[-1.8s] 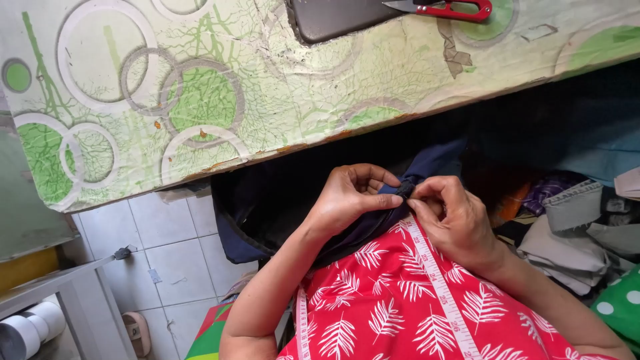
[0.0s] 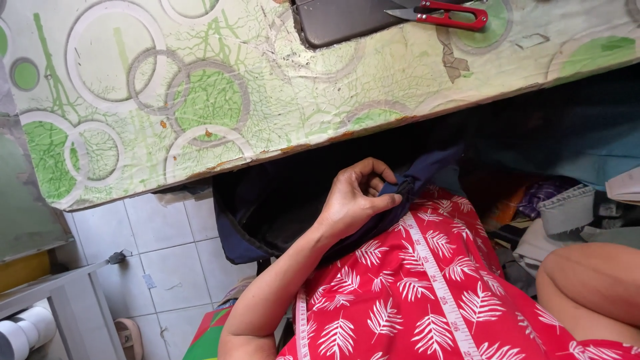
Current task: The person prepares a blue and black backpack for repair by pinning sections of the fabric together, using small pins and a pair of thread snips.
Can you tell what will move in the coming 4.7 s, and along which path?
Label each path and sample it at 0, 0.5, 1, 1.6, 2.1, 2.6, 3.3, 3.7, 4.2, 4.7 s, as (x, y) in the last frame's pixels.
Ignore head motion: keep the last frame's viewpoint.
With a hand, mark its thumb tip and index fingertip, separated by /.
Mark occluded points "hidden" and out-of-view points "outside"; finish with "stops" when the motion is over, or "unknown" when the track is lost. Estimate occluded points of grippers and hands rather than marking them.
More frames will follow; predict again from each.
blue and black backpack: (320, 205) (328, 203) (331, 214) (336, 208) (335, 206) (338, 205) (341, 205) (342, 208) (351, 239) (372, 236)
red thread snips: (442, 15) (442, 15) (442, 15) (424, 22) (478, 175) (427, 204) (438, 229) (501, 19) (544, 37) (544, 37)
left hand: (399, 200)/(395, 182) (404, 200)/(411, 188) (422, 209)/(422, 205) (396, 193)/(402, 193) (398, 192)/(402, 195) (403, 194)/(409, 196) (406, 194)/(408, 198) (410, 203)/(414, 205) (376, 206)/(373, 209) (350, 209)/(340, 216)

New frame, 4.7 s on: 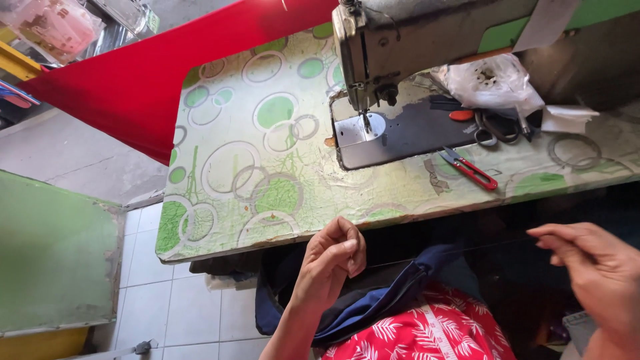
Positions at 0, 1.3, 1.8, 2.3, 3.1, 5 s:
blue and black backpack: (365, 295) (365, 295) (365, 295) (365, 295) (365, 295) (370, 278)

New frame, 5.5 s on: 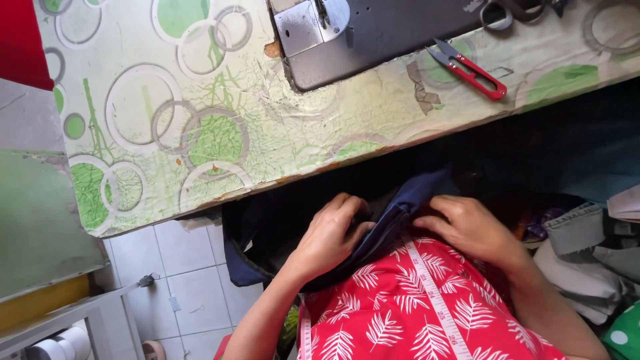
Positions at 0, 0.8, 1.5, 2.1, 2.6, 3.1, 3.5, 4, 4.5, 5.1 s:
blue and black backpack: (360, 235) (359, 222) (352, 215) (360, 213) (354, 221) (343, 224) (345, 222) (366, 240) (371, 248) (361, 245)
left hand: (372, 225)/(369, 213) (358, 223)/(352, 215) (380, 228)/(358, 193) (378, 214)/(369, 184) (364, 218)/(355, 196) (349, 203)/(348, 182) (345, 211)/(336, 186) (342, 214)/(336, 209) (328, 231)/(319, 223) (302, 253)/(300, 240)
right hand: (418, 222)/(433, 219) (386, 215)/(390, 208) (384, 209)/(389, 208) (389, 218)/(393, 220) (424, 193)/(443, 169) (392, 204)/(402, 200) (357, 218)/(355, 201) (423, 249)/(435, 257) (449, 262)/(452, 281) (444, 255)/(449, 275)

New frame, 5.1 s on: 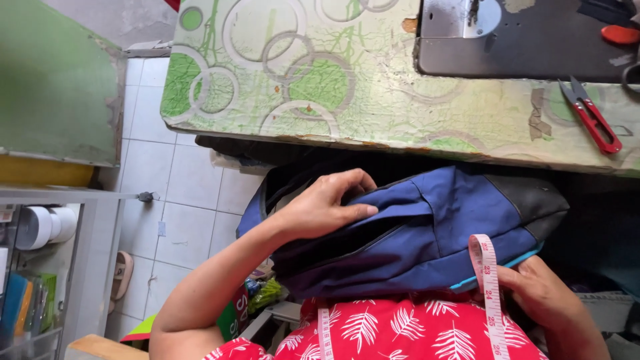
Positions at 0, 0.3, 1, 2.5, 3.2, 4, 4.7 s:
blue and black backpack: (400, 235) (398, 230) (382, 233) (398, 232) (404, 228) (406, 225) (409, 221)
left hand: (375, 210)/(374, 199) (364, 214)/(369, 190) (339, 231)/(341, 229) (378, 259)/(376, 244) (402, 238)/(412, 229) (397, 233)/(398, 228) (398, 212)/(394, 208)
right hand: (481, 274)/(478, 294) (526, 277)/(523, 294) (417, 213)/(408, 202) (432, 213)/(417, 207) (434, 218)/(418, 211) (443, 225)/(420, 213) (446, 230)/(440, 203)

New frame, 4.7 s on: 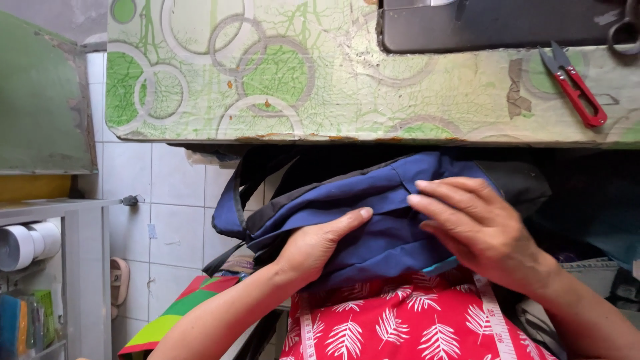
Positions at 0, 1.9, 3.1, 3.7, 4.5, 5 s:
blue and black backpack: (385, 218) (387, 213) (374, 209) stops
left hand: (371, 211)/(370, 203) (365, 213)/(367, 207) (356, 214)/(367, 209) (359, 214)/(368, 210) (365, 212)/(365, 211) (360, 219)/(369, 212)

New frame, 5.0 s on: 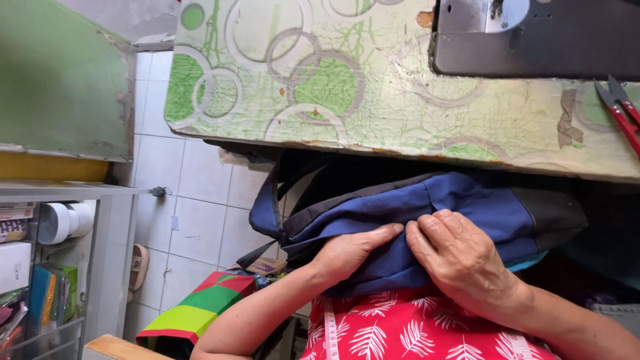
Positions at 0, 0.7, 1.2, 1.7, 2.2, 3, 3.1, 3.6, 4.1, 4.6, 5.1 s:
left hand: (392, 233)/(400, 227) (390, 233)/(400, 227) (381, 233)/(392, 231) (395, 230)/(397, 224) (404, 229)/(408, 223) (409, 231)/(413, 229) (407, 231)/(411, 229) (400, 231)/(404, 233) (422, 234)/(427, 230) (425, 232)/(421, 234) (437, 224)/(445, 223)
right hand: (417, 233)/(411, 225) (419, 230)/(411, 225) (423, 230)/(413, 224) (419, 222)/(413, 221) (419, 220)/(414, 225) (416, 224)/(412, 228) (419, 224)/(414, 225) (421, 223)/(423, 224) (524, 201)/(528, 190) (538, 211)/(546, 193) (547, 215)/(556, 197)

